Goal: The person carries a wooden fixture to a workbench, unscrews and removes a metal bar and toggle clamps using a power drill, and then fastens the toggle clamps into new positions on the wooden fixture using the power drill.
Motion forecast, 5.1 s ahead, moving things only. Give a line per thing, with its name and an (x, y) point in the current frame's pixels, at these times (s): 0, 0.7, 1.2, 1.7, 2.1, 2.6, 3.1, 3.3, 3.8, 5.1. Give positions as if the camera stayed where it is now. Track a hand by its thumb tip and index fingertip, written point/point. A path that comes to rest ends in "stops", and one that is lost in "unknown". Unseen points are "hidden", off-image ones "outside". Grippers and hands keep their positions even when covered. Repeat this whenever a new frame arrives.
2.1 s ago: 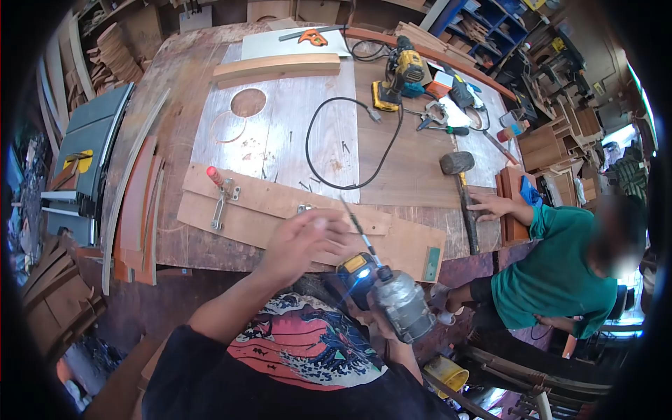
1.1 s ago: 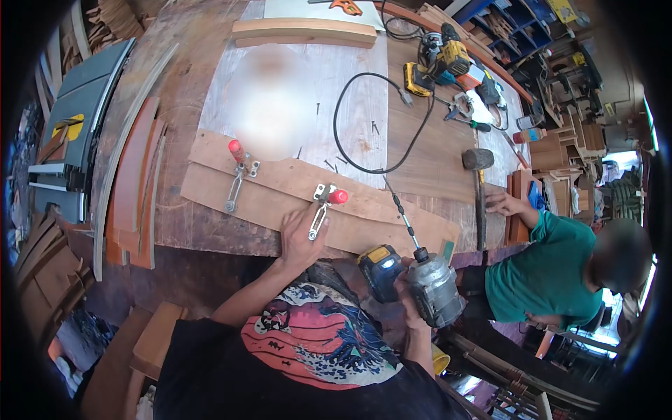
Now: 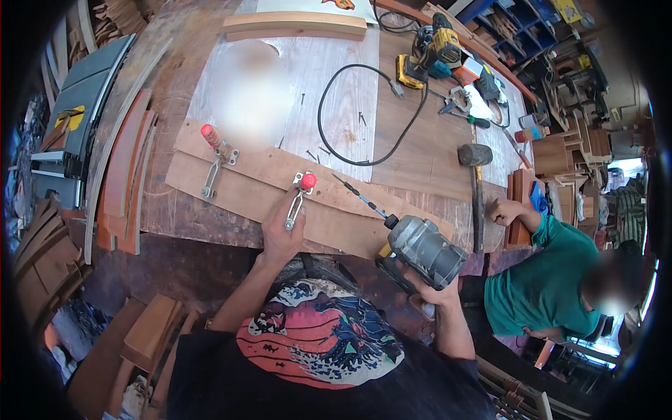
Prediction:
grey and yellow cordless drill: (422, 252) (406, 228) (391, 212) (379, 205) (371, 199) (352, 169) (368, 159) (364, 158) (357, 154) (351, 166)
black screw: (338, 178) (325, 181) (320, 182) (318, 183) hidden hidden hidden hidden hidden hidden
right hand: (404, 267)/(407, 251) (394, 254)/(398, 228) (393, 236)/(394, 208) (388, 228)/(392, 204) (388, 219)/(388, 205) (383, 186)/(378, 171) (394, 184)/(392, 165) (389, 183)/(391, 165) (384, 180)/(385, 164) (385, 176)/(381, 161)

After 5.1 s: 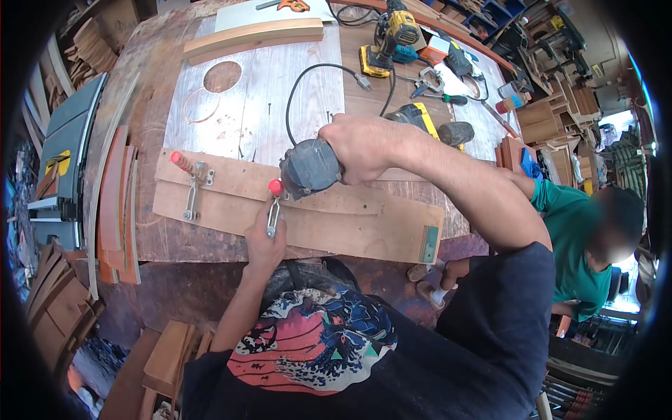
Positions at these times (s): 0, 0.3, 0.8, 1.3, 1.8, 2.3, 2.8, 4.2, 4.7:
grey and yellow cordless drill: (314, 167) (314, 170) (313, 170) (376, 181) (431, 224) (428, 260) (427, 259) (408, 290) (338, 308)
black screw: hidden hidden hidden hidden hidden hidden hidden (247, 190) (242, 216)
left hand: (281, 219)/(272, 199) (280, 218)/(273, 197) (279, 217)/(273, 200) (282, 236)/(272, 215) (279, 247)/(279, 218) (258, 161)/(255, 150) (259, 136)/(253, 135) (235, 180)/(247, 179) (230, 209)/(241, 205)
right hand: (350, 171)/(344, 157) (351, 171)/(342, 157) (346, 167)/(331, 158) (397, 196)/(381, 165) (405, 231)/(416, 208) (402, 252)/(415, 235) (403, 251)/(414, 233) (371, 288)/(382, 261) (319, 314)/(325, 285)

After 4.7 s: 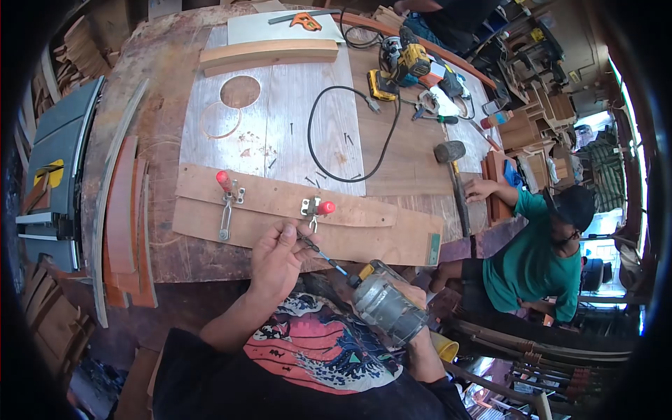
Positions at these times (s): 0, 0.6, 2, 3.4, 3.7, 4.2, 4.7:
grey and yellow cordless drill: (386, 306) (378, 289) (399, 263) (323, 196) (315, 187) (309, 188) (313, 183)
black screw: (299, 234) (290, 225) (319, 215) hidden hidden hidden hidden
left hand: (287, 229)/(296, 225) (277, 219)/(284, 209) (273, 278)/(273, 270) (296, 213)/(300, 209) (300, 213)/(301, 211) (294, 213)/(299, 208) (292, 213)/(298, 208)
right hand: (369, 314)/(374, 288) (366, 301)/(368, 270) (389, 289)/(392, 267) (365, 206)/(363, 192) (356, 187)/(346, 180) (350, 180)/(340, 172) (351, 180)/(342, 172)

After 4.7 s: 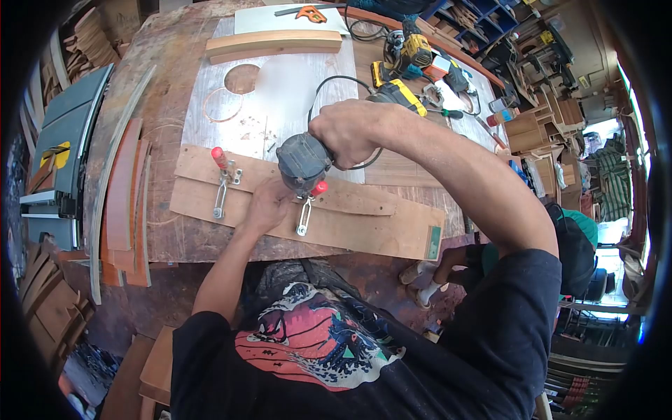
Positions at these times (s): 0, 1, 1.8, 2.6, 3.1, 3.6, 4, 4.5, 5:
grey and yellow cordless drill: (306, 161) (304, 165) (319, 150) (441, 267) (416, 289) (418, 279) (390, 253) (373, 225) (371, 217)
black screw: hidden hidden hidden (286, 189) (337, 235) (343, 225) (332, 214) (324, 203) (324, 201)
left hand: (287, 196)/(294, 191) (280, 190)/(282, 185) (274, 161)/(273, 149) (286, 187)/(291, 174) (327, 224)/(335, 221) (333, 219)/(342, 215) (326, 215)/(333, 206) (319, 205)/(327, 197) (321, 204)/(328, 197)
right hand: (344, 158)/(336, 151) (334, 151)/(322, 147) (344, 138)/(319, 129) (427, 283)/(426, 252) (407, 302)/(407, 273) (406, 291)/(407, 269) (392, 266)/(391, 241) (389, 241)/(381, 209) (390, 230)/(377, 201)

